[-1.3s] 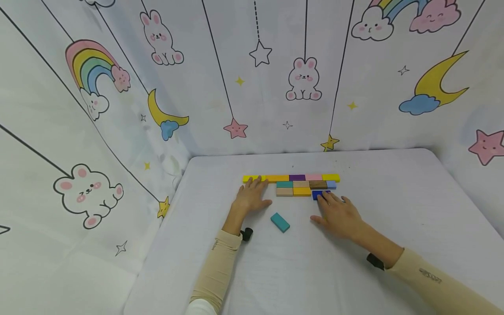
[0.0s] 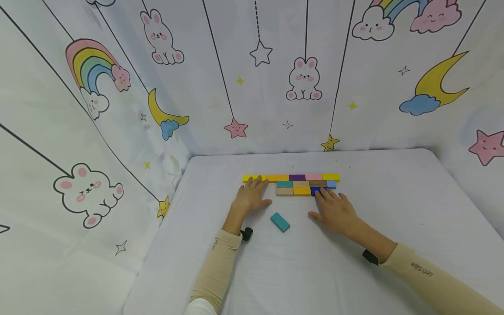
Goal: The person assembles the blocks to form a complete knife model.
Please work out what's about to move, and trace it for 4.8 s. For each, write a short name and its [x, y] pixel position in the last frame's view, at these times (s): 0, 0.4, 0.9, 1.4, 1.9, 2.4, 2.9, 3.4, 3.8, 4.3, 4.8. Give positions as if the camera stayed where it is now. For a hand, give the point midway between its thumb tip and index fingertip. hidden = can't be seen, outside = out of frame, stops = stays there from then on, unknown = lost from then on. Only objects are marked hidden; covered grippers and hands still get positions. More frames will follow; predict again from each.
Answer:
teal rectangular block: [280, 221] [280, 221] [280, 221] [280, 221] [280, 221] [279, 221] [280, 218] [283, 215] [283, 213] [283, 210] [284, 205]
right hand: [316, 205] [315, 206] [315, 205] [308, 207] [290, 222] [282, 236] [282, 233] [283, 230] [282, 230] [282, 225] [281, 220]

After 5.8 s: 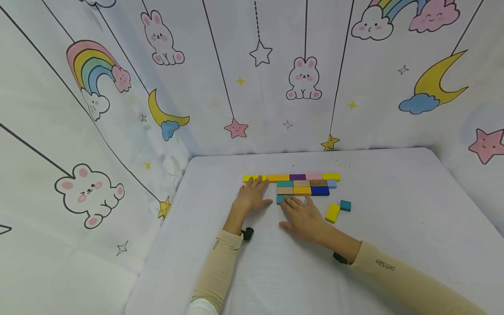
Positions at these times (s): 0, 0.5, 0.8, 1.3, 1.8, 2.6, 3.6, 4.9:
yellow rectangular block: [332, 213] [332, 213] [332, 213] [332, 213] [332, 213] [332, 214] [323, 210] [309, 205]
right hand: [281, 214] [281, 213] [281, 212] [290, 214] [318, 217] [338, 222] [327, 228] [313, 221]

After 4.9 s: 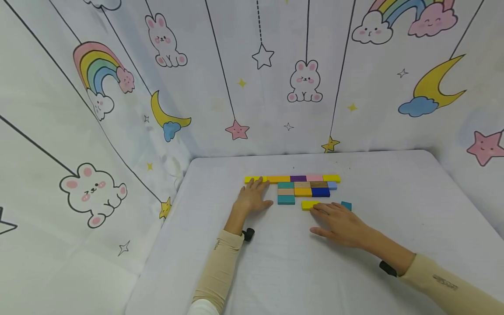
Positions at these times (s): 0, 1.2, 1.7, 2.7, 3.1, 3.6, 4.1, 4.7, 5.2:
small teal square block: [346, 207] [346, 207] [346, 207] [345, 206] [342, 205] [339, 205] [332, 203] [324, 202] [319, 200]
right hand: [314, 222] [306, 214] [306, 213] [343, 215] [340, 216] [338, 217] [331, 217] [325, 215] [320, 213]

